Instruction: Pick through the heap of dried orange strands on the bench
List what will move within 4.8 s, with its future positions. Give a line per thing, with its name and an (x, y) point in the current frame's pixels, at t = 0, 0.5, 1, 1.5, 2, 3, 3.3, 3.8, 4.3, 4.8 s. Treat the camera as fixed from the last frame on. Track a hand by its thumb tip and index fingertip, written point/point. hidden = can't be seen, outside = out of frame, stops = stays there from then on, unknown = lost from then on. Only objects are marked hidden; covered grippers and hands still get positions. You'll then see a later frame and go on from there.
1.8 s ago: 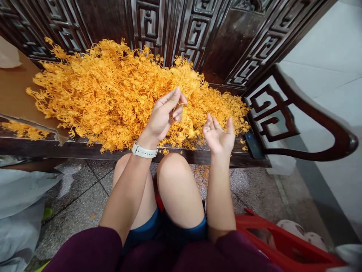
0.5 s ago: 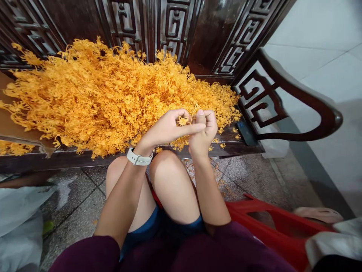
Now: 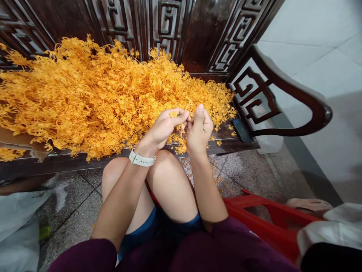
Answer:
thin dried orange sprig: (186, 119) (192, 120) (192, 117) (171, 131) (170, 115) (188, 122) (184, 121) (183, 128) (185, 127) (186, 133)
left hand: (196, 109)/(188, 122) (201, 108)/(190, 127) (198, 104)/(187, 128) (170, 93)/(166, 117) (168, 96)/(177, 107) (193, 109)/(194, 115) (192, 109)/(188, 115) (191, 106)/(187, 111) (197, 106)/(187, 116) (195, 110)/(193, 120)
right hand: (200, 103)/(193, 120) (206, 104)/(192, 119) (203, 101)/(191, 117) (211, 101)/(206, 125) (214, 132)/(215, 140) (205, 107)/(188, 102) (193, 106)/(184, 108) (194, 107)/(190, 118) (196, 105)/(192, 118) (205, 102)/(198, 124)

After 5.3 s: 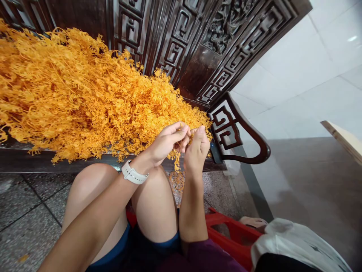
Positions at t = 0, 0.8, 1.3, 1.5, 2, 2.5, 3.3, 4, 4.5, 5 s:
thin dried orange sprig: (180, 147) (179, 153) (164, 130) (169, 120) (178, 141) (188, 134) (186, 138) (176, 140) (155, 116) (173, 130)
left hand: (190, 127)/(188, 136) (187, 124)/(180, 139) (157, 101)/(163, 111) (169, 109)/(174, 105) (186, 128)/(184, 125) (188, 126)/(185, 116) (196, 133)/(192, 135) (172, 120)/(173, 131) (145, 95)/(153, 105) (171, 106)/(175, 118)
right hand: (203, 126)/(189, 138) (201, 126)/(194, 148) (212, 140)/(200, 163) (220, 131)/(201, 137) (186, 130)/(174, 141) (200, 133)/(190, 144) (195, 133)/(189, 143) (184, 134)/(180, 144) (164, 172)/(159, 178) (179, 134)/(175, 136)

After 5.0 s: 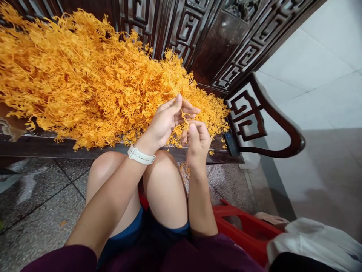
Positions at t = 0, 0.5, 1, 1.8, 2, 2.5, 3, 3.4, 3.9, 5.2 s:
thin dried orange sprig: (185, 119) (153, 98) (197, 141) (224, 158) (214, 148) (168, 214) (204, 153) (204, 148) (181, 157) (189, 157)
left hand: (183, 91)/(188, 105) (157, 76)/(159, 93) (196, 139)/(199, 144) (216, 157)/(214, 143) (220, 154)/(214, 155) (204, 111)/(202, 116) (206, 117)/(200, 130) (194, 99)/(192, 108) (204, 108)/(204, 118) (212, 145)/(197, 153)
right hand: (192, 124)/(187, 126) (162, 203)/(158, 211) (201, 145)/(199, 146) (232, 157)/(221, 167) (217, 153)/(206, 167) (176, 209)/(186, 217) (204, 156)/(197, 175) (202, 155)/(193, 175) (185, 165)/(179, 184) (191, 160)/(184, 176)

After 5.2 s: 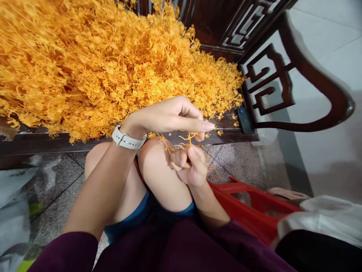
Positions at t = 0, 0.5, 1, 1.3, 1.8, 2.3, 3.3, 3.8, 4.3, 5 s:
thin dried orange sprig: (188, 142) (187, 148) (206, 154) hidden hidden hidden hidden hidden hidden hidden
branching dried orange sprig: hidden hidden hidden hidden hidden (166, 25) (154, 19) outside hidden (134, 50)
left hand: (217, 124)/(198, 137) (164, 44)/(177, 45) (186, 78)/(187, 88) (179, 79)/(180, 87) (171, 100)/(168, 102) (161, 72)/(157, 54) (171, 79)/(162, 62) (162, 62)/(159, 30) (165, 43)/(166, 43) (112, 8)/(132, 15)
right hand: (191, 146)/(184, 165) (187, 156)/(180, 174) (208, 158)/(202, 175) (215, 156)/(217, 159) (175, 85)/(174, 89) (169, 18)/(172, 37) (153, 17)/(155, 11) outside unknown

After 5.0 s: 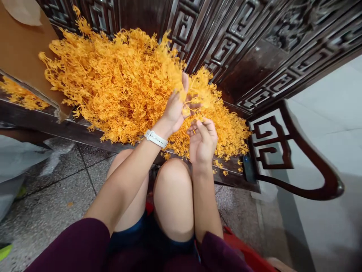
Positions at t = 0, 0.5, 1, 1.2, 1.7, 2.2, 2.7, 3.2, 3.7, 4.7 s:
branching dried orange sprig: (189, 102) (185, 112) (165, 94) (172, 96) (194, 111) (196, 114) (191, 121) (171, 98) (185, 107) (184, 98)
left hand: (187, 80)/(193, 83) (178, 87)/(192, 92) (154, 81)/(166, 81) (160, 81)/(172, 82) (191, 99)/(199, 100) (201, 112)/(206, 106) (196, 105)/(202, 103) (174, 85)/(179, 79) (195, 95)/(194, 95) (197, 92)/(191, 94)
right hand: (198, 122)/(203, 124) (187, 133)/(188, 137) (173, 169)/(174, 176) (194, 184)/(186, 179) (199, 135)/(190, 132) (195, 134)/(193, 141) (186, 139)/(187, 151) (157, 196)/(157, 195) (204, 143)/(188, 144) (154, 227)/(145, 226)

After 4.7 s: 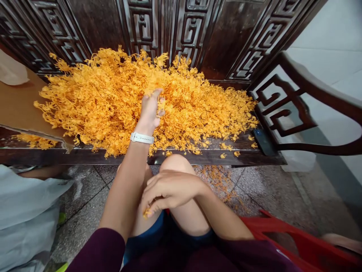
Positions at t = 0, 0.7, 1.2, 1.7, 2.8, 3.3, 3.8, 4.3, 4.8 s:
branching dried orange sprig: (159, 94) (181, 112) (196, 130) (212, 125) (199, 120) (198, 113) (205, 118) (211, 119) (210, 125)
left hand: (167, 84)/(166, 88) (187, 111)/(183, 103) (189, 111)/(182, 95) (195, 125)/(208, 117) (194, 119)/(200, 120) (199, 104)/(194, 108) (211, 116)/(202, 117) (214, 116)/(203, 132) (218, 115)/(202, 129)
right hand: (151, 223)/(147, 224) (181, 127)/(185, 135) (198, 130)/(200, 134) (220, 114)/(221, 122) outside (229, 107)/(218, 110) (211, 112)/(209, 110) (215, 118)/(209, 128) (220, 112)/(208, 125)

